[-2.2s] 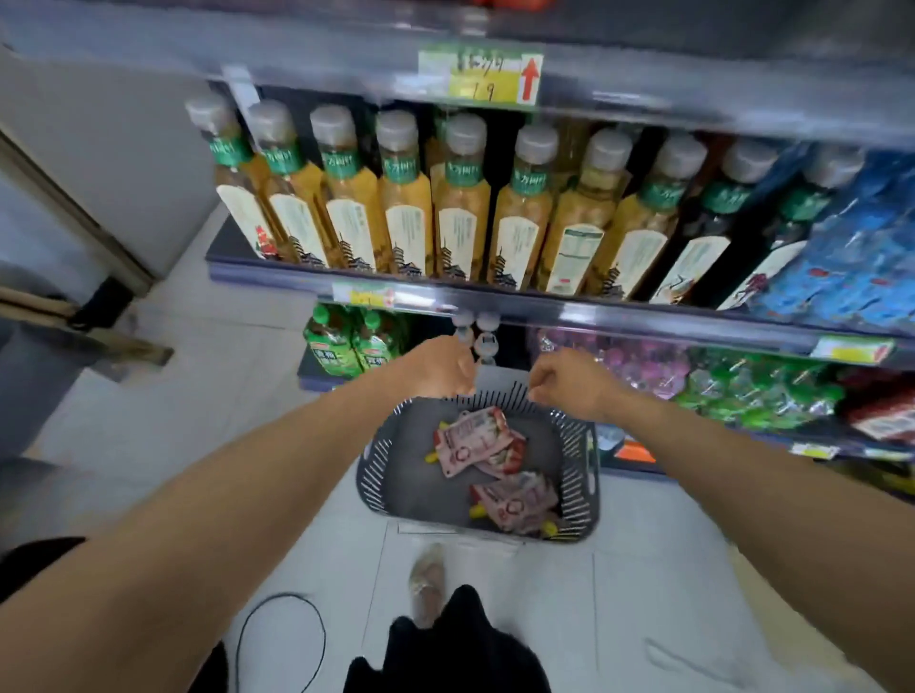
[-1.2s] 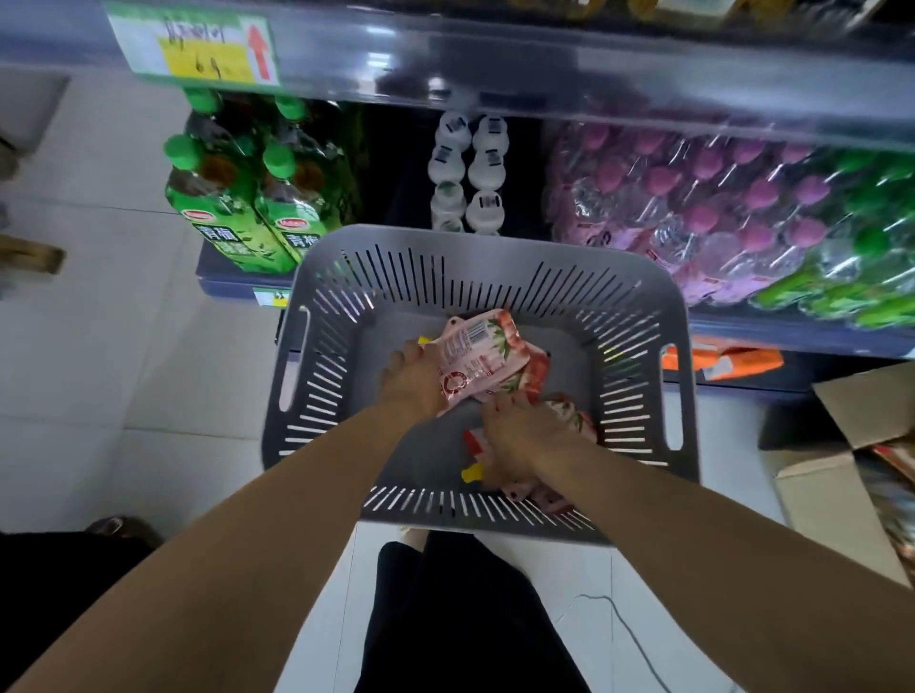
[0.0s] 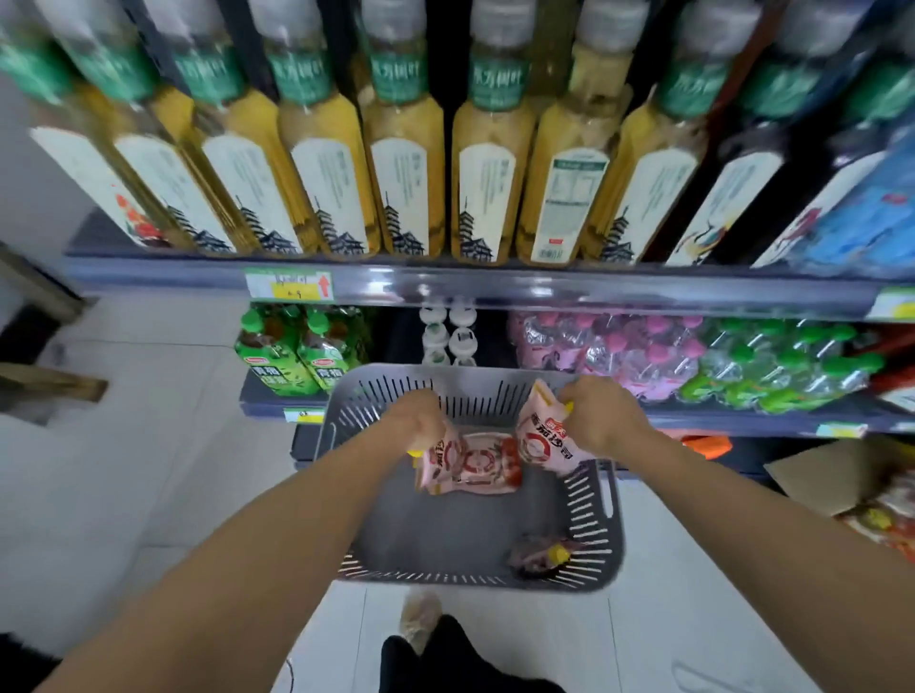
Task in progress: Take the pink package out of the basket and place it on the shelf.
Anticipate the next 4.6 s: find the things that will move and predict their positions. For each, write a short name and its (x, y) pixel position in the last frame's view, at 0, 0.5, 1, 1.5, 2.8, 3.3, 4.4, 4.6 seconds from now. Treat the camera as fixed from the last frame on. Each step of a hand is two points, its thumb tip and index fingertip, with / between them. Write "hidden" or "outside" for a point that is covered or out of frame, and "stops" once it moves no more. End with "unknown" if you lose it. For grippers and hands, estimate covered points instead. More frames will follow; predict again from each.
pink ketchup pouch with yellow cap: (440, 460) (458, 344) hidden hidden outside outside outside outside
pink ketchup pouch with yellow cap: (546, 433) (683, 263) hidden outside hidden hidden hidden hidden
left hand: (424, 421)/(427, 434) (410, 224)/(397, 228) unknown
right hand: (577, 422)/(561, 416) (796, 129)/(714, 112) unknown

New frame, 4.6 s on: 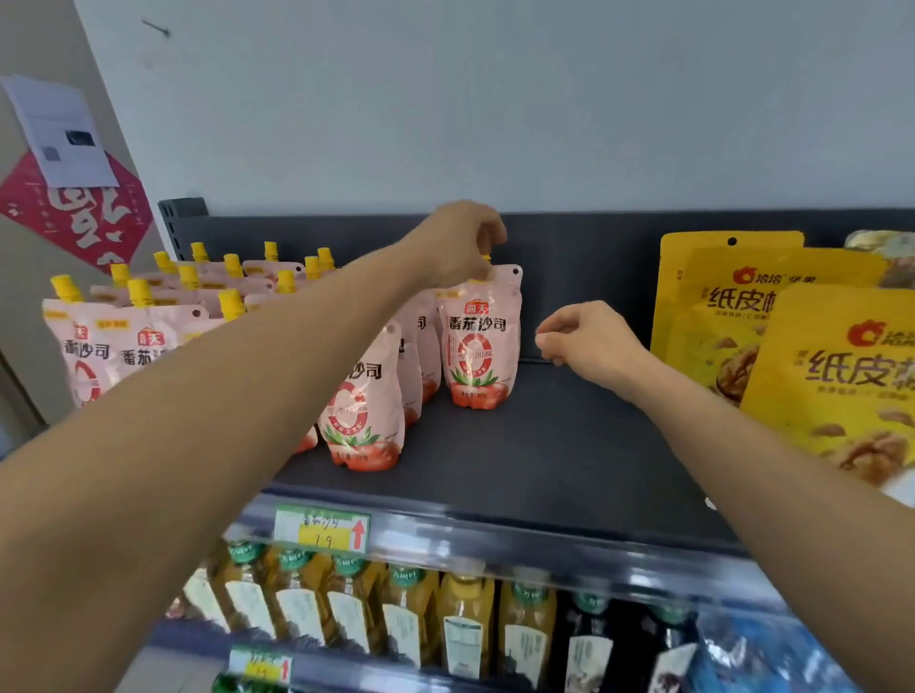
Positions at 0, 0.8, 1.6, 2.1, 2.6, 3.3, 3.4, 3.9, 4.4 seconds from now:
pink ketchup pouch with yellow cap: hidden outside outside outside outside outside outside outside (303, 501)
pink ketchup pouch with yellow cap: hidden outside outside outside outside outside outside (502, 602) (485, 415)
left hand: (486, 271)/(500, 240) outside outside outside outside outside outside (308, 556)/(310, 547) (304, 392)/(301, 391)
right hand: (541, 336)/(532, 333) outside outside outside outside outside outside (500, 456)/(535, 473) (497, 305)/(509, 325)

